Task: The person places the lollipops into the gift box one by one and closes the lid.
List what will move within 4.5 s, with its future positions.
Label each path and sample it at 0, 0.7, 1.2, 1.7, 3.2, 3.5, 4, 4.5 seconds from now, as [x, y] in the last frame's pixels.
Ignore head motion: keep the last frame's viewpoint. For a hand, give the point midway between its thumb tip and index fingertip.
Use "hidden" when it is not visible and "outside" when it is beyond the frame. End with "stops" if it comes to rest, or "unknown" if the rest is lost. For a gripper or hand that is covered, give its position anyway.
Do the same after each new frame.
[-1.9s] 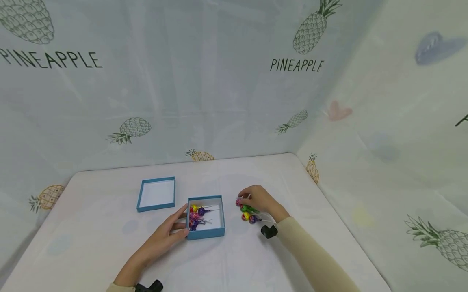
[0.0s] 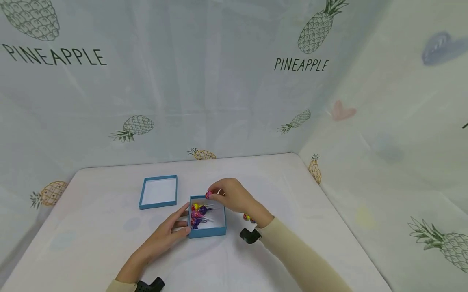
pink lollipop: [209, 195] [200, 212] stops
green lollipop: [255, 208] [255, 208] [255, 208] [255, 208] [255, 206] [255, 205] [249, 195] [229, 193]
right hand: [208, 197] [197, 215] [198, 218] [198, 219] [256, 209] [256, 209] [249, 199] [228, 197]

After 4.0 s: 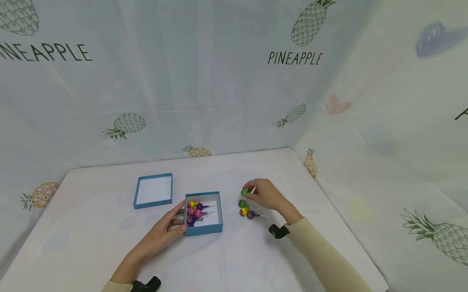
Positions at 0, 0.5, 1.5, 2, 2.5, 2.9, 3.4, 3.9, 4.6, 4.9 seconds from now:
green lollipop: [245, 192] [224, 191] [199, 208] [196, 216] [196, 221] [198, 221] stops
right hand: [245, 196] [223, 194] [196, 211] [194, 221] [194, 225] [195, 224] [230, 192] [242, 203] stops

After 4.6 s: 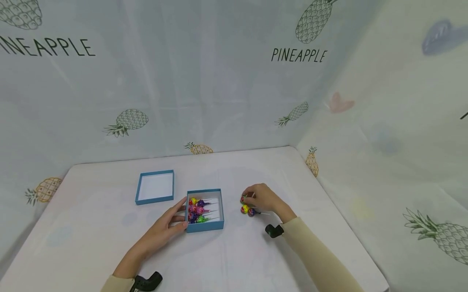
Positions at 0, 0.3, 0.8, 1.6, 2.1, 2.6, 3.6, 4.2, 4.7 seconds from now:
green and red lollipop: [244, 200] [244, 197] [227, 189] [201, 198] [202, 202] stops
yellow and red lollipop: [245, 209] [245, 209] [245, 209] [245, 209] [245, 209] [245, 209] [245, 209] [243, 209] [240, 198]
right hand: [245, 201] [246, 198] [227, 192] [200, 201] [199, 206] [199, 205] [246, 208] [244, 214] [241, 203]

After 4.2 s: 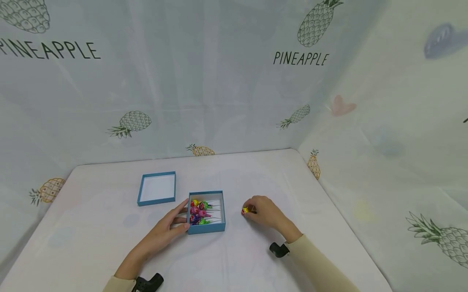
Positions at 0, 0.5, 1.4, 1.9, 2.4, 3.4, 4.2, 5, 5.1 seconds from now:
yellow and red lollipop: [245, 211] [242, 200] [206, 199] [203, 209] [203, 214] stops
right hand: [246, 216] [242, 204] [206, 204] [201, 213] [200, 218] [245, 204] [254, 217] stops

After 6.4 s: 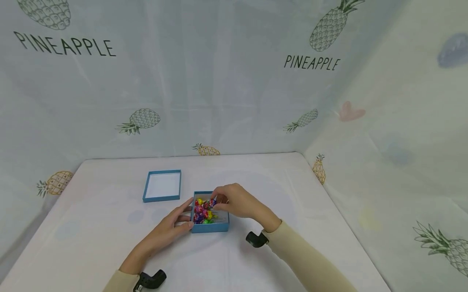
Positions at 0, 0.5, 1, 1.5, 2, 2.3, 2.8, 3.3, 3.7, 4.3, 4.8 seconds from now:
purple lollipop: [214, 202] [209, 213] [208, 218] [209, 220] stops
blue gift box lid: [162, 186] [162, 186] [162, 186] [162, 186] [162, 186] [162, 186] [162, 186] [162, 186] [163, 186] [173, 174] [190, 166]
left hand: [192, 213] [192, 213] [193, 213] [193, 213] [172, 199] [151, 179] [141, 177] [144, 182] [145, 183] [153, 169] [170, 160]
right hand: [212, 207] [208, 220] [209, 224] [210, 222] [212, 195] [200, 183] [183, 179] [180, 185] [179, 185] [187, 169] [204, 157]

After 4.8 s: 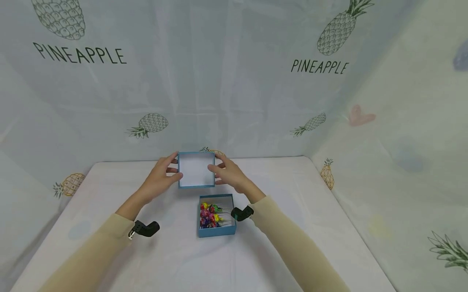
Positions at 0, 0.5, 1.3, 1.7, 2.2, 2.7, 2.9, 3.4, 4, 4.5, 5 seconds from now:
blue gift box lid: [197, 170] [209, 174] [210, 172] [211, 173] [211, 178] [212, 177] [213, 179] [216, 188] [217, 200] [216, 205] [216, 209]
left hand: [178, 164] [191, 165] [193, 169] [194, 173] [194, 179] [194, 180] [194, 182] [198, 194] [199, 207] [199, 212] [199, 214]
right hand: [211, 160] [227, 161] [228, 169] [228, 172] [229, 178] [232, 180] [232, 182] [235, 194] [236, 208] [235, 212] [235, 216]

